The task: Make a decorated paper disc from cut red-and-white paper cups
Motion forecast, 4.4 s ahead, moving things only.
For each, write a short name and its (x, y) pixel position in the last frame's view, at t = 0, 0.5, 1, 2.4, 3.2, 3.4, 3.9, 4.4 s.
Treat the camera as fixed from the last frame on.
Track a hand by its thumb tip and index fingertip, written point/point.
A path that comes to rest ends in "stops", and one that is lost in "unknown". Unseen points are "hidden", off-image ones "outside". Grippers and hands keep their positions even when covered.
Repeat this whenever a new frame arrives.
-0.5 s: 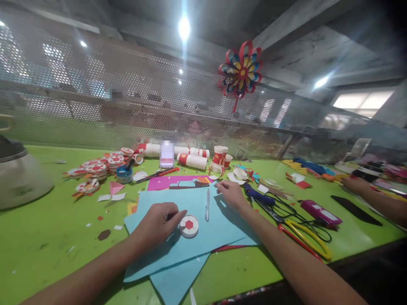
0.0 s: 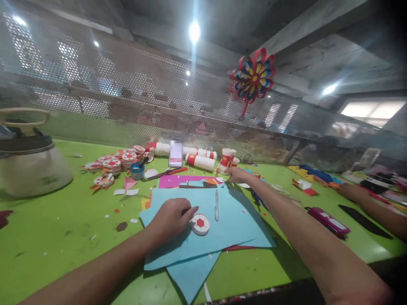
red paper cup piece with round gold emblem: (223, 172) (217, 173) (199, 187) (215, 174) (214, 182) stops
left hand: (196, 208)/(188, 220) (195, 205)/(192, 215) (192, 188)/(202, 193) (189, 191)/(191, 195) (211, 263)/(204, 266) (209, 255)/(202, 259) (207, 244)/(201, 249) (170, 181)/(166, 192)
right hand: (223, 167)/(223, 165) (222, 174)/(222, 175) (210, 192)/(203, 203) (218, 175)/(219, 181) (221, 189)/(221, 195) (218, 187)/(221, 192) (205, 181)/(203, 186) (233, 187)/(233, 188)

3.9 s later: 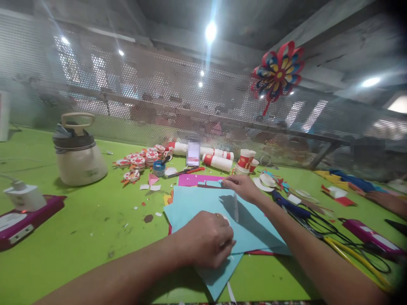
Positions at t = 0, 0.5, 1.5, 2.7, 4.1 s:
long red paper cup strip with gold label: (261, 185) (261, 185) (269, 182) (270, 161) (205, 192)
left hand: (231, 244)/(225, 248) (191, 179)/(188, 189) (184, 189)/(183, 185) (188, 191)/(185, 187) (210, 184)/(205, 181)
right hand: (225, 182)/(222, 186) (254, 189)/(253, 190) (262, 177)/(262, 172) (279, 156)/(273, 155) (253, 212)/(250, 217)

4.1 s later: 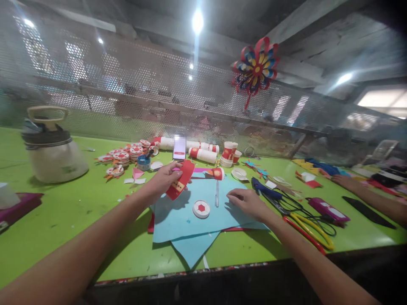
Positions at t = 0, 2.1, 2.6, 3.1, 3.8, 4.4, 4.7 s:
scissors with red and yellow handles: (290, 218) (292, 216) (325, 236) (252, 193) (221, 185) (225, 186) (220, 187)
left hand: (188, 173)/(185, 171) (179, 177)/(178, 162) (185, 173)/(183, 167) (189, 172)/(189, 164) (191, 180)/(192, 174) (189, 183)/(190, 172) (184, 181)/(183, 172)
right hand: (229, 196)/(227, 201) (310, 231)/(293, 212) (340, 261)/(315, 235) (244, 208)/(238, 198) (212, 195)/(211, 186) stops

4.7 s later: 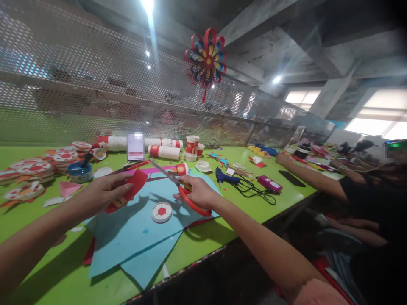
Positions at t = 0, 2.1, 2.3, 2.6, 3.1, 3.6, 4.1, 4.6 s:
long red paper cup strip with gold label: (130, 189) hidden hidden hidden (128, 196) (122, 188) (98, 189) (98, 189)
short red paper cup strip with gold label: (256, 161) (256, 161) (249, 162) (233, 165) (186, 173) (150, 182) stops
scissors with red and yellow handles: (179, 185) (186, 194) stops

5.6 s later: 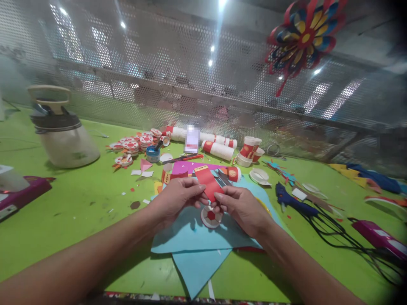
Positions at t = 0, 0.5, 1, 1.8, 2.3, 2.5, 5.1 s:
short red paper cup strip with gold label: (208, 183) (205, 180) (202, 178) (194, 172) (185, 156) (192, 163) (203, 183)
scissors with red and yellow handles: (226, 186) (226, 186) (238, 199) (245, 190) (245, 206) (238, 212) (256, 216)
left hand: (210, 188)/(205, 195) (206, 185)/(201, 190) (206, 185)/(195, 187) (197, 178)/(192, 183) (188, 162)/(183, 167) (194, 168)/(190, 175) (198, 178)/(197, 182)
right hand: (215, 195)/(214, 203) (232, 193)/(229, 202) (254, 218)/(242, 200) (251, 208)/(242, 190) (239, 221)/(238, 209) (234, 221)/(231, 213) (252, 225)/(236, 209)

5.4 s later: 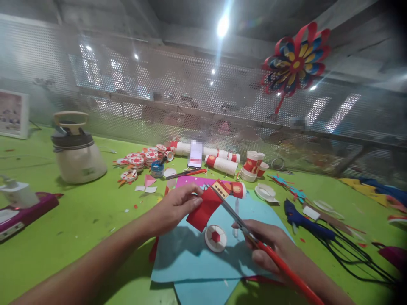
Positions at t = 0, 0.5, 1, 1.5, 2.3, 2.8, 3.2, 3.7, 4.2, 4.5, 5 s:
short red paper cup strip with gold label: (205, 207) (205, 208) (204, 209) (204, 209) (204, 210) (201, 213) (206, 216) (214, 214) (216, 206) (203, 193) (193, 184)
scissors with red and yellow handles: (254, 241) (253, 239) (251, 238) (251, 238) (252, 239) (252, 232) (257, 210) (245, 207) (246, 207) (242, 207) (244, 222)
left hand: (205, 199)/(203, 203) (204, 202)/(215, 198) (203, 202)/(214, 198) (203, 201)/(212, 197) (203, 202)/(211, 196) (204, 203)/(209, 204) (209, 216)/(213, 211) (213, 211)/(210, 204) (220, 206)/(226, 213) (206, 192)/(203, 201) (193, 183)/(189, 192)
right hand: (250, 256)/(236, 238) (253, 253)/(232, 234) (248, 251)/(230, 230) (245, 251)/(229, 227) (244, 250)/(231, 230) (238, 235)/(234, 227) (244, 217)/(238, 205) (226, 215)/(227, 200) (227, 209)/(229, 196) (229, 212)/(226, 203) (233, 230)/(232, 226)

